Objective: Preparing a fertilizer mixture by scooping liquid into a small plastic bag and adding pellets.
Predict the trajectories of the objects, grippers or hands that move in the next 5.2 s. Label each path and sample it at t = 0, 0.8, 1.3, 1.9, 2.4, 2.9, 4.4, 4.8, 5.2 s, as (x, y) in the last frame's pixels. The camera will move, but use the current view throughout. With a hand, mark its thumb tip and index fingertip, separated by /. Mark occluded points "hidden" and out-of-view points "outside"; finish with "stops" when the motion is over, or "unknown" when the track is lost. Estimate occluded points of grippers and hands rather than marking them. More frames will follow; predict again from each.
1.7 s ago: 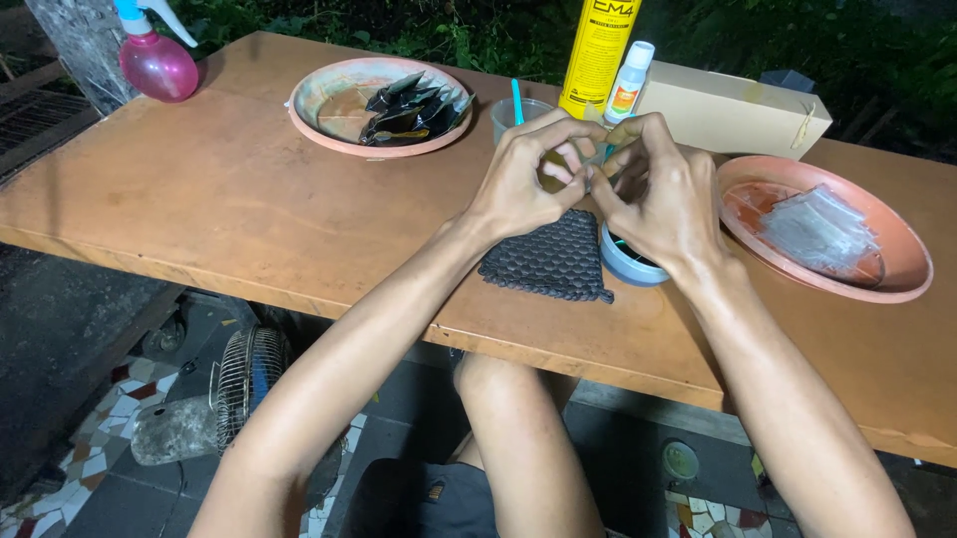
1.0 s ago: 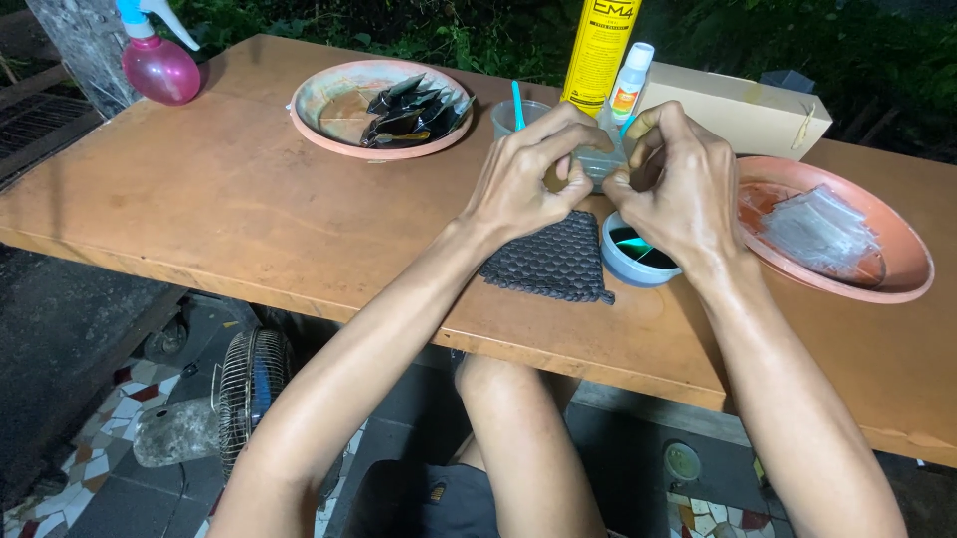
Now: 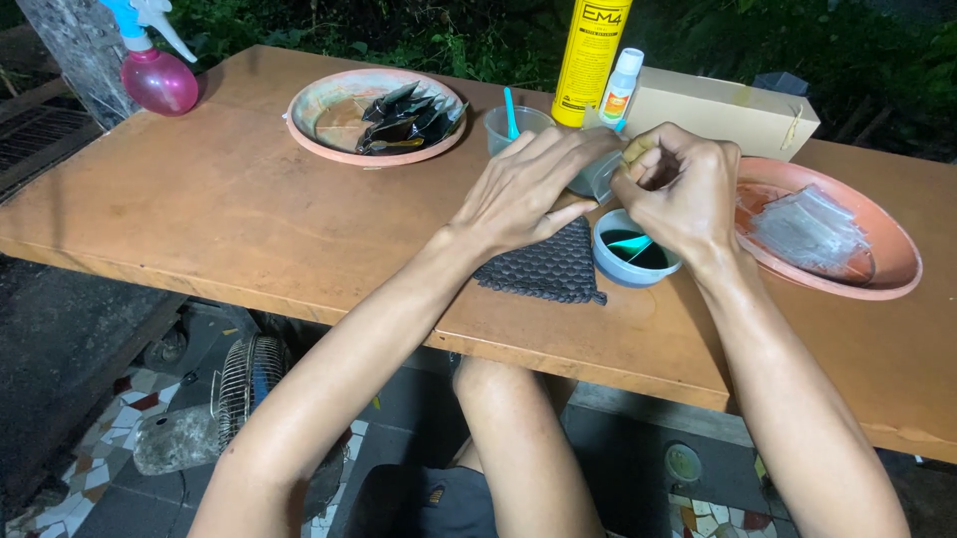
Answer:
small clear plastic bag: (601, 173) (605, 165) (575, 152) (556, 143) (555, 145) (562, 129) (566, 128) (566, 120) (566, 120)
left hand: (597, 199)/(613, 141) (590, 179)/(614, 139) (565, 140)/(568, 83) (537, 115)/(513, 58) (529, 116)/(507, 58) (530, 103)/(506, 58) (539, 108)/(512, 60) (542, 109)/(510, 57) (542, 108)/(507, 50)
right hand: (621, 170)/(622, 166) (612, 168)/(612, 157) (632, 153)/(626, 134) (576, 184)/(588, 184) (588, 177)/(594, 180) (571, 182)/(585, 183) (605, 168)/(610, 167) (597, 160)/(612, 157) (602, 162)/(610, 155)

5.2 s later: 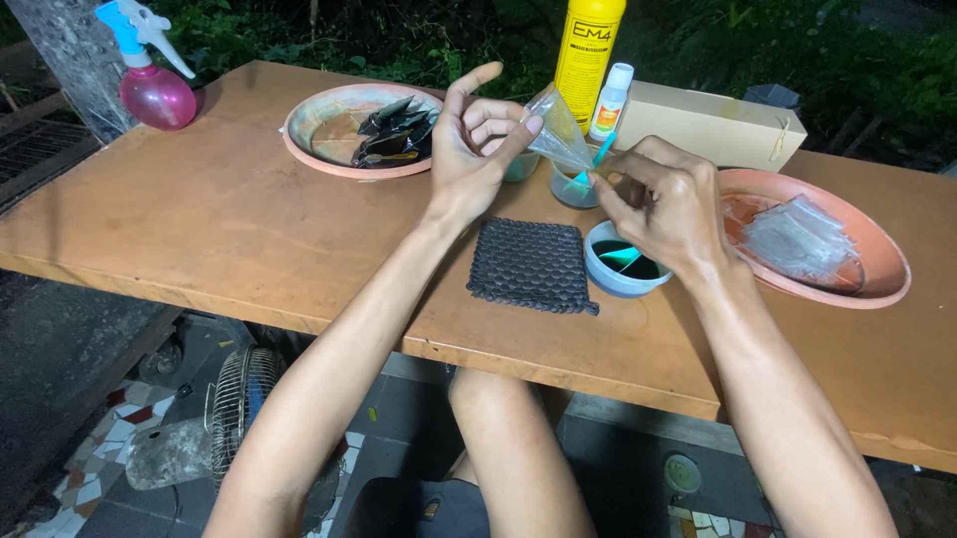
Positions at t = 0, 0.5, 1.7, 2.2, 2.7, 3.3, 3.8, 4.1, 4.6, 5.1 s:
small clear plastic bag: (559, 134) (565, 171) (561, 199) (570, 190) (574, 193) (592, 164) (574, 158) (570, 160) (567, 170) (568, 180)
left hand: (535, 123)/(500, 66) (569, 174)/(560, 107) (569, 174)/(551, 89) (569, 168)/(550, 86) (568, 170)/(553, 88) (566, 183)/(552, 102) (583, 185)/(550, 97) (573, 183)/(549, 99) (572, 180)/(562, 106) (568, 185)/(574, 102)
right hand: (595, 176)/(603, 168) (587, 189)/(589, 146) (589, 183)/(601, 175) (597, 173)/(605, 162) (601, 176)/(615, 152) (623, 156)/(633, 137) (602, 163)/(606, 148) (587, 169)/(600, 147) (591, 174)/(597, 144) (600, 184)/(593, 154)

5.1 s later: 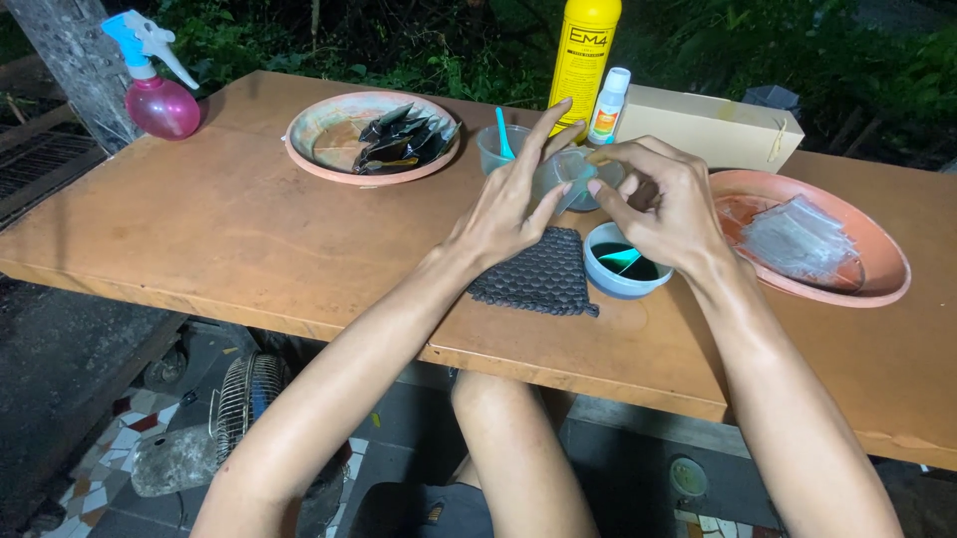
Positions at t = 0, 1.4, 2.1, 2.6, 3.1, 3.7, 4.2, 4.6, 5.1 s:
small clear plastic bag: (565, 181) (550, 170) (535, 172) (530, 180) (554, 195) (552, 205) (555, 225) stops
left hand: (565, 186)/(569, 103) (574, 184)/(534, 96) (554, 168)/(533, 99) (539, 176)/(536, 101) (557, 176)/(544, 104) (574, 196)/(562, 133) (582, 199)/(552, 200) (585, 200)/(542, 209) (594, 209)/(554, 208)
right hand: (597, 185)/(590, 155) (589, 188)/(575, 170) (605, 211)/(608, 182) (613, 294)/(591, 224) (617, 287)/(597, 223) (617, 280)/(602, 221) (612, 281)/(601, 222) (598, 277)/(588, 229) (580, 254)/(579, 241)

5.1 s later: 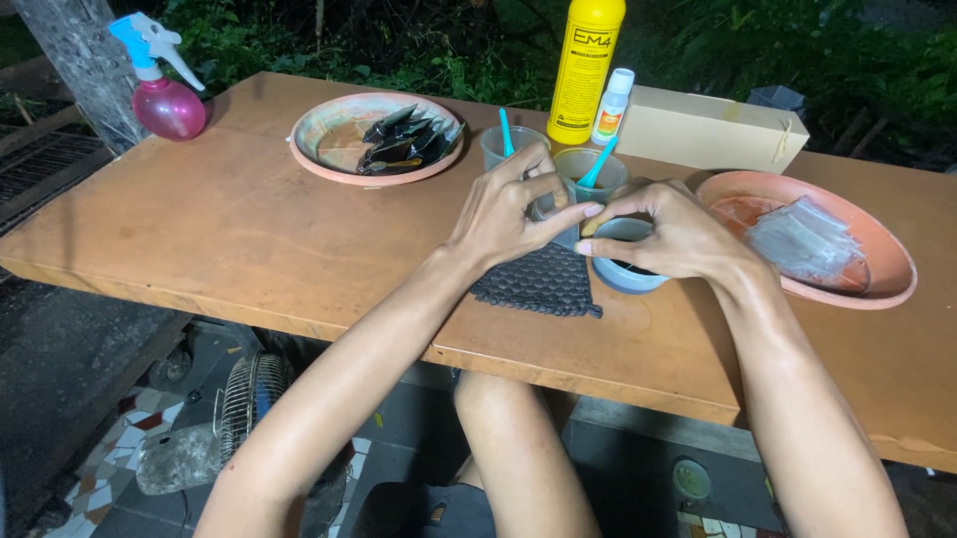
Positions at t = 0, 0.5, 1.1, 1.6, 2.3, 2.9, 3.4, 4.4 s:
small clear plastic bag: (561, 221) (562, 219) (565, 203) (564, 183) (561, 179) (555, 181) (556, 195) (559, 199)
teal plastic spoon: (629, 251) (629, 251) (629, 251) (629, 251) (629, 251) (642, 249) (638, 234) (633, 237)
left hand: (594, 209)/(554, 208) (591, 207)/(558, 203) (580, 195)/(565, 139) (587, 191)/(549, 141) (580, 188)/(564, 141) (583, 195)/(567, 133) (587, 214)/(580, 157) (588, 220)/(583, 171)
right hand: (581, 253)/(579, 240) (582, 246)/(580, 240) (586, 235)/(585, 230) (585, 218)/(588, 212) (593, 214)/(597, 199) (660, 235)/(675, 238) (640, 220)/(653, 218) (640, 184)/(664, 181)

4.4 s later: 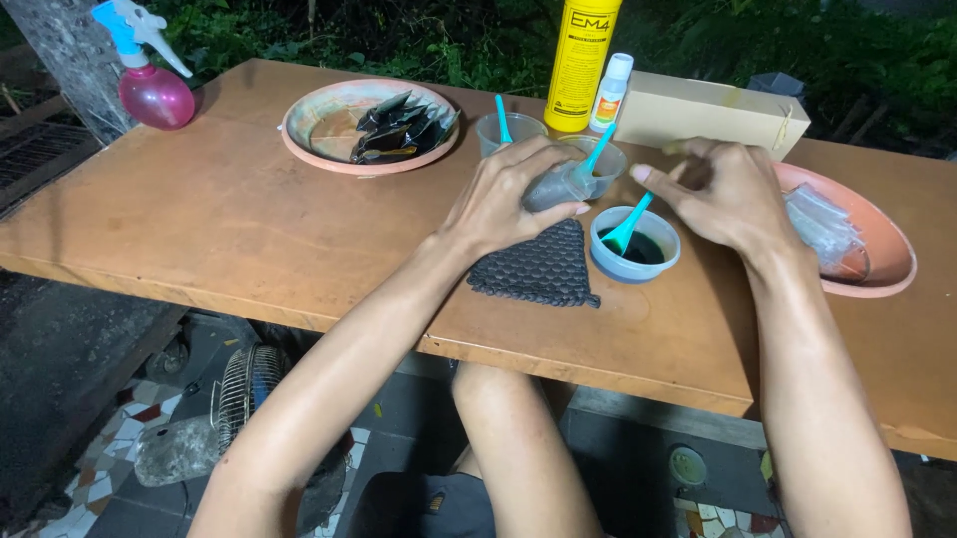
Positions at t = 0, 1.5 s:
right hand: (640, 171)/(664, 168) (646, 152)/(668, 164)

